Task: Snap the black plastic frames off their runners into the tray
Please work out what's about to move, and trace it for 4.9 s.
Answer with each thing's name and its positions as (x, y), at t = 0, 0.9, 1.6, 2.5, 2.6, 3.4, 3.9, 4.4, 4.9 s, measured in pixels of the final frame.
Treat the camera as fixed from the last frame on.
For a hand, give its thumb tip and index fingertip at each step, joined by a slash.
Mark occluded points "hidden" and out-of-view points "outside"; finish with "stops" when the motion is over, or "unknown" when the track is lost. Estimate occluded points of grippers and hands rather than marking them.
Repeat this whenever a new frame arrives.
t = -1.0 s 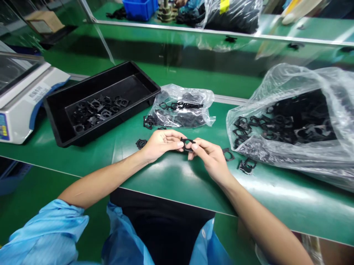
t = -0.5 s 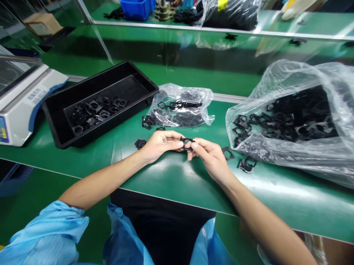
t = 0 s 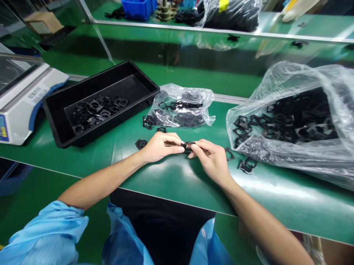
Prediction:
black plastic ring frame: (188, 147) (187, 150) (187, 146) (187, 145) (187, 145) (188, 145) (172, 125) (154, 147) (154, 147)
left hand: (186, 150)/(185, 147) (184, 152)/(185, 147) (187, 147)/(184, 142) (186, 143)/(183, 141) (186, 143)/(183, 141) (183, 144)/(183, 145) (167, 125)/(169, 121) (145, 141)/(146, 136) (148, 158)/(150, 158)
right hand: (191, 143)/(186, 150) (188, 144)/(185, 151) (190, 143)/(189, 143) (191, 144)/(191, 142) (191, 144)/(191, 142) (192, 145)/(191, 146) (189, 142)/(189, 142) (192, 143)/(189, 145) (230, 153)/(220, 152)

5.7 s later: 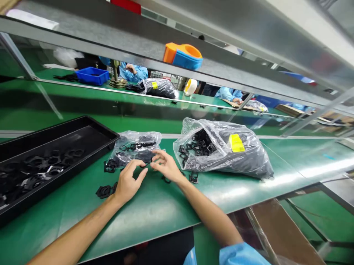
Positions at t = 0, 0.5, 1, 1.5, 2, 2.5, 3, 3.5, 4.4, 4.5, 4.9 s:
black plastic ring frame: (154, 158) (149, 167) (148, 163) (147, 164) (147, 164) (148, 165) (149, 166) (147, 164) (150, 165) (150, 166) (146, 163)
left hand: (145, 168)/(144, 168) (149, 169)/(148, 167) (147, 166)/(147, 160) (147, 168)/(149, 161) (147, 168)/(150, 161) (147, 168)/(150, 160) (148, 169)/(151, 162) (144, 164)/(142, 165) (145, 167)/(148, 165) (146, 168)/(150, 167) (145, 163)/(144, 161)
right hand: (150, 164)/(151, 154) (151, 164)/(148, 166) (152, 159)/(153, 163) (148, 164)/(150, 166) (148, 163)/(150, 166) (150, 162)/(151, 166) (147, 167)/(151, 168) (150, 165)/(152, 168) (151, 159)/(155, 168) (151, 159)/(155, 168) (150, 165)/(151, 162)

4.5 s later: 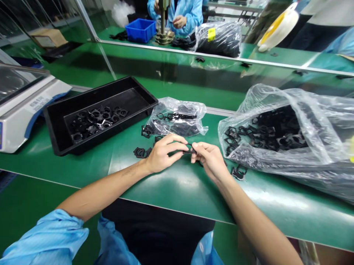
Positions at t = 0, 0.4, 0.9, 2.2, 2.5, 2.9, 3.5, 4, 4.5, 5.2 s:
black plastic ring frame: (189, 149) (185, 143) (187, 146) (186, 145) (185, 145) (187, 146) (187, 149) (186, 149) (187, 147) (184, 143)
left hand: (183, 149)/(188, 149) (183, 143)/(182, 140) (186, 146)/(181, 145) (185, 143)/(181, 142) (186, 146)/(180, 143) (186, 147)/(182, 144) (186, 152)/(183, 149) (186, 150)/(182, 146) (185, 146)/(182, 143) (186, 146)/(181, 138)
right hand: (192, 141)/(193, 152) (189, 147)/(190, 143) (190, 146)/(190, 147) (187, 145)/(191, 146) (187, 146)/(189, 148) (186, 148)/(186, 149) (186, 146)/(192, 154) (186, 146)/(192, 153) (187, 145)/(188, 150) (186, 148)/(186, 149)

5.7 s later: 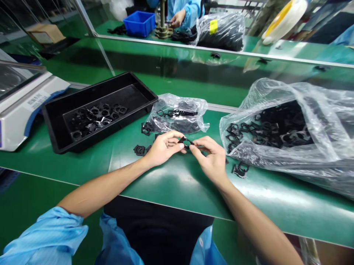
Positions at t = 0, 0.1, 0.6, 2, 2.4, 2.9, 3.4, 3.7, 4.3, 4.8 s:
black plastic ring frame: (186, 143) (186, 143) (186, 143) (185, 144) (188, 146) (186, 148) (187, 146) (187, 151) (187, 146) (186, 148)
left hand: (187, 144)/(183, 138) (187, 144)/(182, 139) (186, 142)/(182, 139) (184, 145)/(185, 138) (186, 147)/(181, 147) (184, 148)/(184, 146) (186, 147)/(183, 146) (185, 153)/(183, 149) (187, 144)/(183, 141) (186, 146)/(183, 143)

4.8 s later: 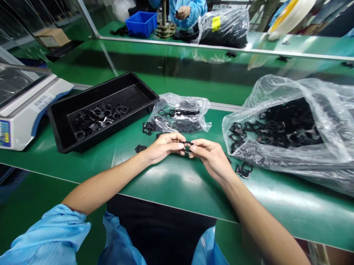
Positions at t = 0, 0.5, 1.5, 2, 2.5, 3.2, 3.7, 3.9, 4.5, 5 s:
black plastic ring frame: (187, 147) (187, 141) (188, 144) (189, 145) (189, 143) (107, 125) hidden hidden hidden hidden
black plastic ring frame: hidden hidden hidden hidden hidden (199, 153) (187, 156) (186, 152) (193, 153) (197, 151)
left hand: (187, 145)/(184, 143) (187, 141)/(183, 136) (187, 141)/(188, 138) (187, 145)/(186, 134) (187, 143)/(187, 142) (118, 124)/(119, 119) (155, 152)/(154, 152) (157, 148)/(155, 148) (194, 145)/(192, 145) (186, 144)/(188, 143)
right hand: (189, 146)/(191, 144) (191, 143)/(189, 141) (186, 150)/(187, 137) (189, 145)/(192, 134) (188, 145)/(186, 144) (203, 157)/(201, 154) (189, 154)/(187, 155) (187, 152)/(186, 150) (196, 153)/(190, 150) (196, 147)/(191, 148)

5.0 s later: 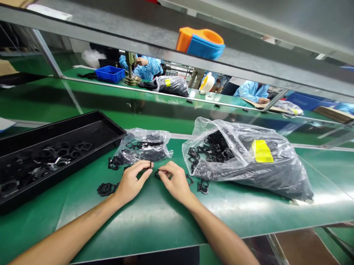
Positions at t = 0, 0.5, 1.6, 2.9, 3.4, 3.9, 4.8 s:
black plastic ring frame: (160, 174) (153, 167) (151, 171) (151, 167) (151, 169) (152, 170) (152, 167)
left hand: (150, 169)/(152, 168) (151, 170)/(152, 163) (154, 175)/(152, 167) (148, 165)/(146, 166) (148, 167)/(145, 168) (147, 170)/(149, 170) (151, 168)/(147, 167)
right hand: (159, 171)/(155, 172) (155, 165)/(160, 166) (153, 168)/(155, 172) (154, 168)/(156, 167) (154, 167)/(155, 171) (154, 164)/(157, 171) (153, 168)/(155, 168)

